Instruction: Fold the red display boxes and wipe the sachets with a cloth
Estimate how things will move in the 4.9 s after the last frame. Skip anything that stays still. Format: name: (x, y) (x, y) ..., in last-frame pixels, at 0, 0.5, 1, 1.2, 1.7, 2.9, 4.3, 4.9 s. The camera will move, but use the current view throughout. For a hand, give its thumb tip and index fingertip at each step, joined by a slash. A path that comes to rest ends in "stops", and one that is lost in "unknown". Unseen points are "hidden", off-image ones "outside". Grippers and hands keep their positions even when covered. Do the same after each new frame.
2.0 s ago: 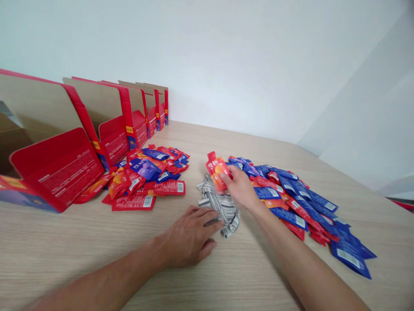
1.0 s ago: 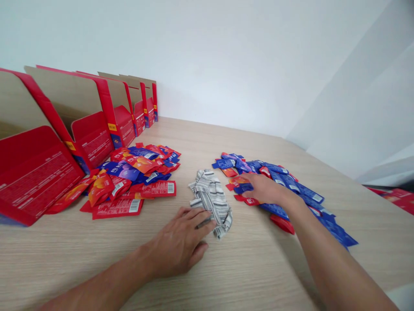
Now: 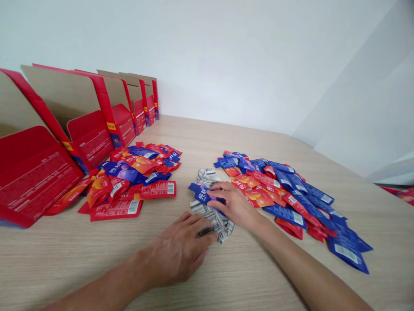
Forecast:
blue sachet: (206, 195) (209, 193) (211, 198) (208, 196) (216, 188) (138, 150) stops
blue sachet: (226, 162) (226, 162) (226, 162) (226, 162) (226, 162) (226, 162) (226, 168) (213, 197)
right hand: (208, 201)/(205, 196) (207, 204)/(210, 199) (217, 190)/(214, 185) (207, 204)/(209, 198) (216, 196)/(218, 194) (180, 154)/(180, 152) (222, 173)/(226, 172) (214, 188)/(214, 174)

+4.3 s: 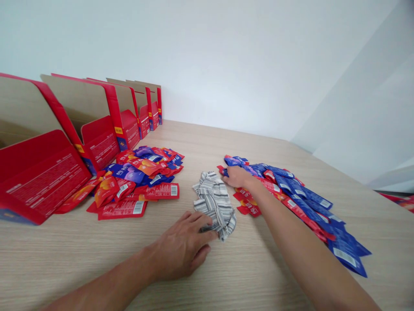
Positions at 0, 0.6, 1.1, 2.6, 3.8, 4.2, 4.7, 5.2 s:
blue sachet: (227, 172) (215, 199) (213, 194) (222, 205) (197, 182) (119, 176) (111, 183) (111, 183)
red sachet: hidden (224, 175) (224, 175) (224, 175) (224, 175) (224, 175) (222, 173) (209, 188)
left hand: (206, 248)/(218, 242) (205, 246)/(219, 242) (206, 249)/(219, 243) (210, 250)/(223, 244) (211, 255)/(219, 247) (210, 258)/(214, 251) (210, 254)/(219, 248) (209, 252)/(221, 248)
right hand: (223, 176)/(227, 175) (215, 191)/(216, 177) (208, 207)/(206, 188) (219, 212)/(213, 199) (202, 169)/(203, 178) (137, 169)/(135, 172) (223, 178)/(225, 176) (217, 187)/(214, 182)

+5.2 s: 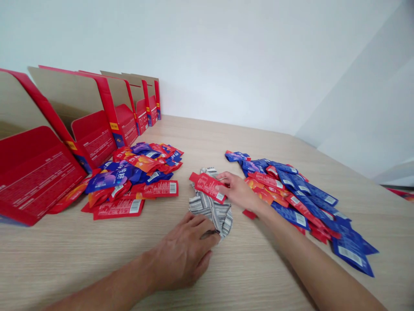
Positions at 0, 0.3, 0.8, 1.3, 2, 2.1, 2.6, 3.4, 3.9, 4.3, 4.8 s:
red sachet: (209, 186) (205, 187) (211, 180) (213, 185) (210, 179) (212, 181) (207, 162) (113, 167) stops
red sachet: hidden hidden hidden hidden hidden hidden hidden hidden (252, 187) (261, 184) (217, 183)
right hand: (218, 184)/(215, 179) (208, 196)/(209, 194) (215, 186)/(216, 189) (220, 181)/(217, 180) (216, 187)/(218, 194) (215, 188)/(218, 189) (212, 167)/(208, 166) (216, 176)/(213, 173) (251, 204)/(256, 191) (247, 181)/(257, 181) (216, 187)/(222, 194)

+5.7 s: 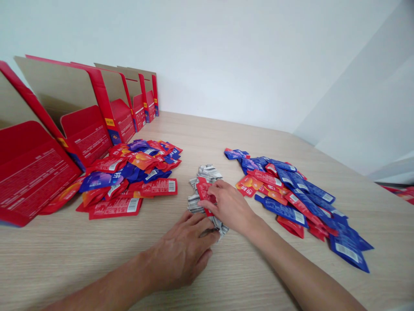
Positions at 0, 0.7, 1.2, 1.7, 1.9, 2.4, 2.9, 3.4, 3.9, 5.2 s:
red sachet: (206, 195) (211, 183) (221, 174) (210, 191) (211, 191) (226, 183) (139, 157) (54, 272) stops
blue sachet: (235, 155) (235, 155) (235, 155) (235, 155) (235, 155) (235, 155) (235, 155) (234, 154) (230, 153) (233, 164)
right hand: (200, 201)/(208, 200) (214, 190)/(215, 195) (232, 179)/(227, 174) (209, 198)/(216, 198) (213, 195)/(217, 198) (222, 182)/(225, 178) (137, 161)/(144, 153) (222, 151)/(223, 150) (221, 154)/(229, 150) (238, 172)/(229, 160)

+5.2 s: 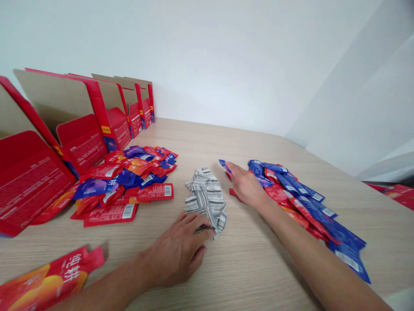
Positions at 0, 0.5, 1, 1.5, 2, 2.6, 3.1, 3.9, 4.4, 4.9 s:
blue sachet: (226, 168) (203, 189) (203, 197) (204, 186) (205, 190) (204, 192) (204, 179) (119, 227) stops
right hand: (232, 176)/(223, 164) (195, 211)/(195, 189) (203, 216)/(194, 200) (209, 195)/(203, 186) (208, 196)/(206, 191) (206, 210)/(208, 208) (213, 188)/(211, 187) (178, 199)/(172, 187) (225, 179)/(230, 175) (242, 182)/(236, 177)

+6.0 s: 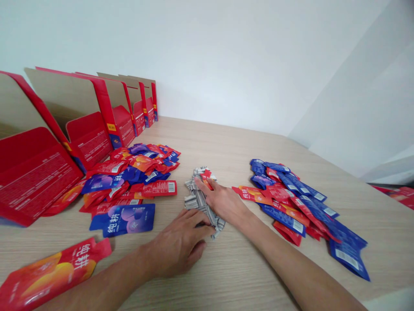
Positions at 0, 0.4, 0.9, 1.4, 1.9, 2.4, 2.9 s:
red sachet: (208, 181) (210, 180) (198, 190) (206, 182) (168, 186) (99, 222) (99, 222)
left hand: (201, 242)/(217, 238) (200, 243)/(217, 239) (202, 242)/(218, 238) (202, 243)/(217, 239) (200, 244)/(211, 239) (198, 244)/(207, 234) (202, 241)/(215, 238)
right hand: (207, 195)/(195, 179) (225, 182)/(214, 178) (201, 202)/(200, 196) (211, 190)/(211, 186) (181, 200)/(184, 192) (148, 217)/(147, 193) (251, 196)/(239, 188)

